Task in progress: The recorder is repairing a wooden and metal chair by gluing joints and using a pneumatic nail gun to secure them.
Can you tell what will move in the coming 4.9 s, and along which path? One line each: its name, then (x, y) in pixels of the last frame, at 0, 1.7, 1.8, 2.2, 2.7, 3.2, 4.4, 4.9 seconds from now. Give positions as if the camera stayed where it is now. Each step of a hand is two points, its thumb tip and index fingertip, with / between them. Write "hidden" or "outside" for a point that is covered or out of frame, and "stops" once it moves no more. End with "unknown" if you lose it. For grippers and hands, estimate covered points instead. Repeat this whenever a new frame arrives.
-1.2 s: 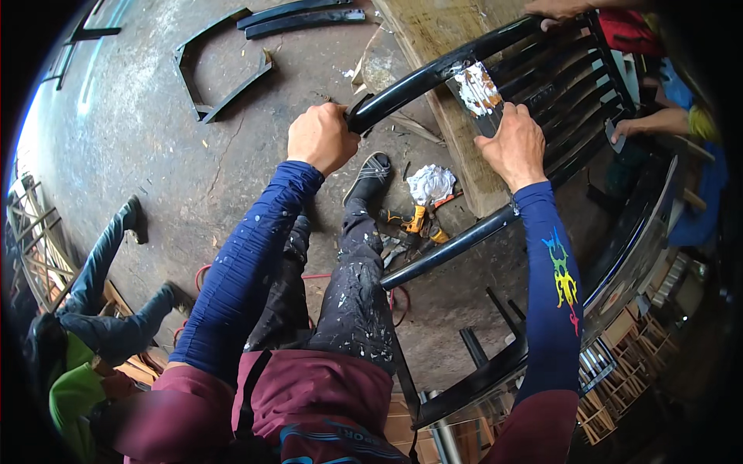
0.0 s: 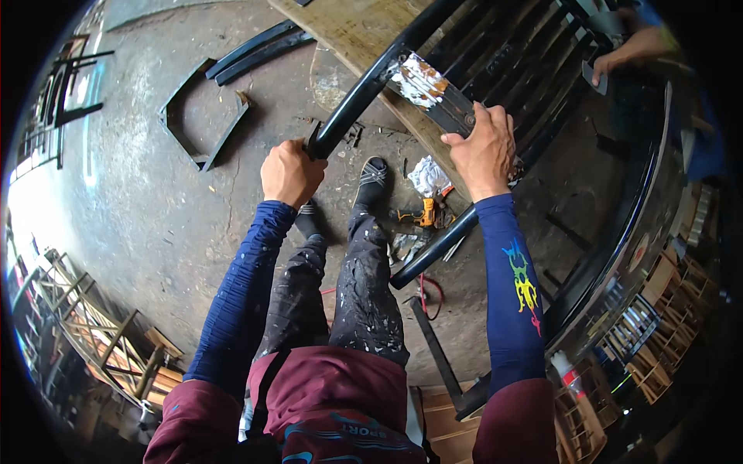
orange-handled pliers: hidden (332, 279) (328, 287) (392, 285) (443, 268) stops
yellow pneumatic nail gun: (446, 216) (446, 216) (446, 216) (446, 216) (448, 226) (467, 256) (336, 313) (358, 345)
left hand: (322, 163)/(306, 156) (301, 289)/(312, 269) (291, 287)/(299, 274) (280, 273)/(279, 268) (316, 289)/(314, 286) (312, 289)/(314, 287) (447, 125)/(464, 107) (449, 130)/(475, 104)
right hand: (453, 136)/(478, 107) (316, 289)/(324, 278) (321, 299)/(328, 289) (392, 288)/(392, 292) (434, 236)/(453, 237) (462, 260)/(467, 263) (331, 339)/(342, 314) (350, 358)/(367, 343)

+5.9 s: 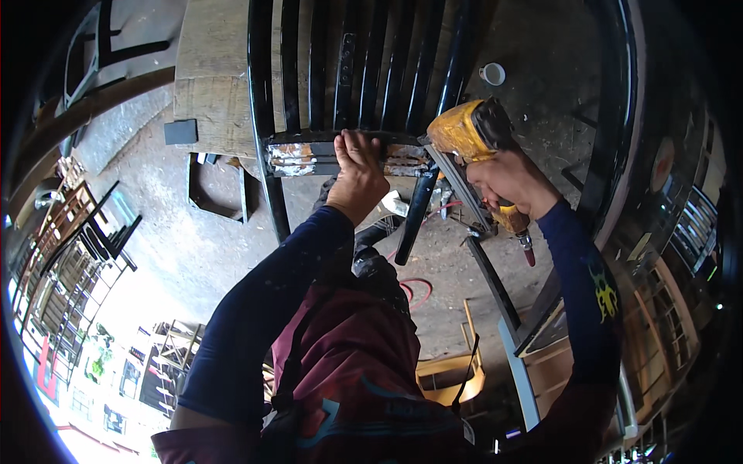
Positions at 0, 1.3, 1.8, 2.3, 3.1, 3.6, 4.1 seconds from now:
black slatted chair back frame: (348, 145) (349, 147) (351, 145) (346, 149) (351, 140) (351, 143) (383, 182)
yellow pneumatic nail gun: (474, 145) (445, 110) (434, 105) (420, 102) (514, 170) (448, 294) (414, 293)
left hand: (367, 165)/(370, 139) (380, 167)/(377, 142) (381, 167)/(379, 141) (383, 167)/(382, 142) (379, 163)/(378, 137) (351, 157)/(351, 139) (407, 218)/(404, 205)
right hand: (470, 179)/(467, 175) (468, 145)/(458, 143) (458, 136)/(450, 136) (454, 132)/(441, 131) (494, 193)/(493, 184) (438, 295)/(454, 280) (400, 292)/(419, 284)

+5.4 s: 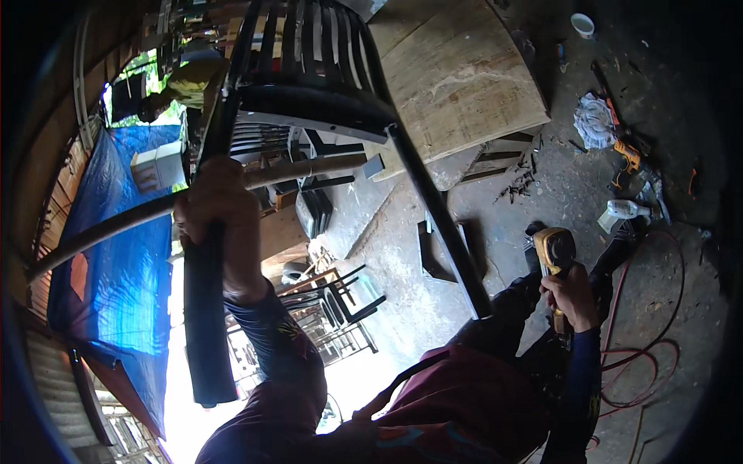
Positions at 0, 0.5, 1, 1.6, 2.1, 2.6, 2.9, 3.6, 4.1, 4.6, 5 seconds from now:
black slatted chair back frame: (313, 107) (418, 137) (449, 123) (456, 118) (459, 126) (460, 123) (459, 123) stops
yellow pneumatic nail gun: (554, 258) (610, 225) (606, 249) (533, 138) (510, 113) (508, 101) (509, 101) (505, 105) (504, 111) stops
left hand: (179, 200)/(195, 181) (424, 258)/(424, 264) (479, 255)/(482, 267) (469, 130)/(435, 88) (463, 131)/(441, 93) (464, 132)/(445, 93) unknown
right hand: (546, 282)/(548, 286) (597, 242)/(602, 249) (587, 262)/(603, 254) (517, 162)/(529, 141) (497, 135)/(504, 142) (490, 120)/(492, 114) (496, 122)/(494, 116) (490, 128)/(489, 120) (488, 133)/(487, 125) (487, 138)/(485, 130) (486, 138)/(485, 131)

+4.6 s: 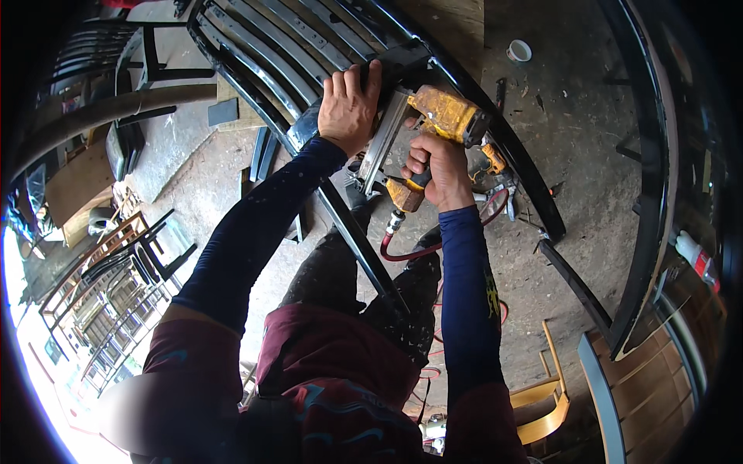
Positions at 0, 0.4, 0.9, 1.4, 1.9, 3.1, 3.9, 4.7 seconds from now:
black slatted chair back frame: (358, 88) (357, 85) (359, 87) (357, 85) (356, 86) (359, 98) (364, 99) (368, 105)
yellow pneumatic nail gun: (441, 123) (438, 120) (458, 144) (463, 107) (466, 110) (470, 42) (458, 34) (456, 27)
left hand: (368, 104)/(376, 61) (368, 104)/(373, 59) (377, 110)/(379, 59) (391, 99)/(396, 52) (392, 89)/(395, 51) (405, 86)/(407, 57) (411, 84)/(405, 68) (410, 86)/(404, 67)
right hand: (415, 140)/(409, 124) (412, 138)/(408, 126) (427, 160)/(438, 166) (431, 123)/(436, 103) (436, 122)/(436, 106) (468, 69)/(462, 63) (459, 64)/(456, 63) (456, 52)/(453, 50)

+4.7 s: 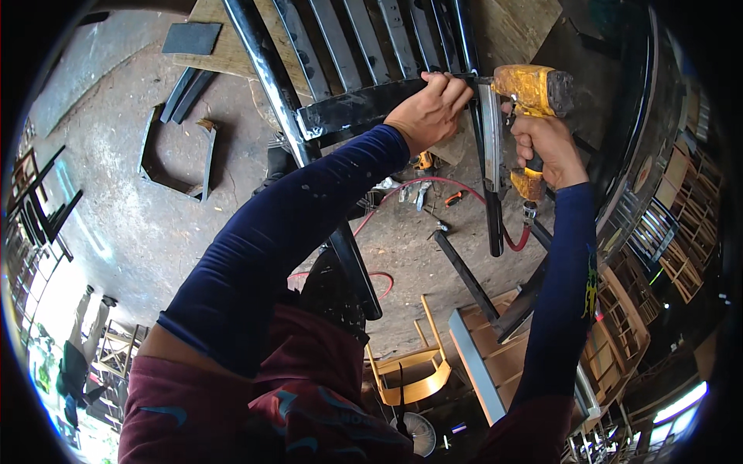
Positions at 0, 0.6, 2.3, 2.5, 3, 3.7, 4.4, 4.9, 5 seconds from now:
black slatted chair back frame: (383, 102) (383, 99) (384, 76) (390, 72) (384, 70) (380, 79) (379, 109) (377, 105) (375, 102)
yellow pneumatic nail gun: (526, 102) (524, 117) (340, 101) (327, 104) (327, 106) (339, 115) (381, 162) (373, 156) (375, 158)
left hand: (440, 110)/(444, 88) (442, 112)/(454, 85) (351, 204)/(350, 205) (358, 202)/(357, 203) (359, 203)/(353, 202) (355, 202)/(346, 199) (338, 204)/(337, 211) (320, 194)/(324, 190) (288, 158)/(299, 151)
right hand: (514, 125)/(504, 111) (509, 142)/(502, 126) (346, 145)/(341, 127) (335, 149)/(331, 131) (338, 149)/(335, 143) (343, 159)/(342, 142) (365, 189)/(368, 174) (356, 187)/(358, 167) (358, 187)/(361, 166)

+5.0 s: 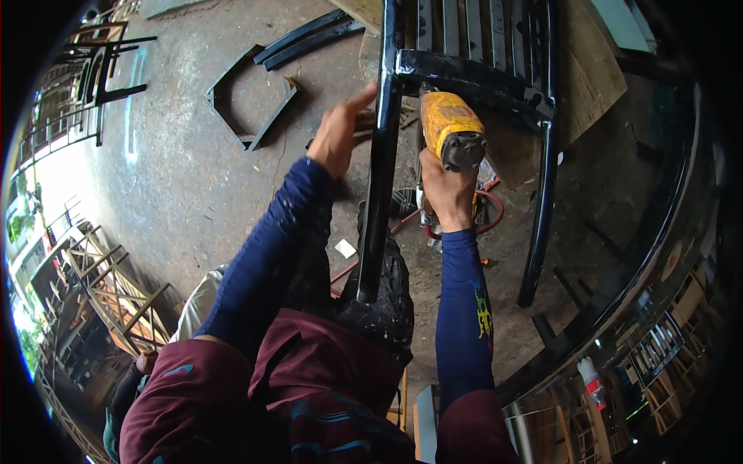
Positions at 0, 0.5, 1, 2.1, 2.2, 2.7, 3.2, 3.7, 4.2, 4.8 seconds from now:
black slatted chair back frame: (470, 79) (470, 79) (470, 80) (476, 82) (478, 83) (478, 81) (477, 81) (477, 82) (488, 87) (483, 81)
yellow pneumatic nail gun: (452, 130) (447, 135) (442, 140) (452, 141) (455, 141) (470, 140) (479, 148) (470, 151) (478, 142) (488, 139)
left hand: (378, 88)/(382, 104) (422, 58)/(415, 78) (421, 61)/(403, 73) (417, 63)/(396, 74) (416, 59)/(396, 71) (414, 59)/(394, 70) (410, 59)/(393, 67) (403, 60)/(383, 70) (499, 77)/(536, 51) (482, 77)/(526, 45)
right hand: (426, 150)/(435, 135) (415, 154)/(430, 139) (406, 155)/(426, 146) (417, 149)/(439, 143) (423, 150)/(447, 145) (438, 147)/(457, 140) (445, 155)/(469, 152) (434, 163)/(465, 158) (456, 154)/(479, 146) (463, 154)/(480, 145)

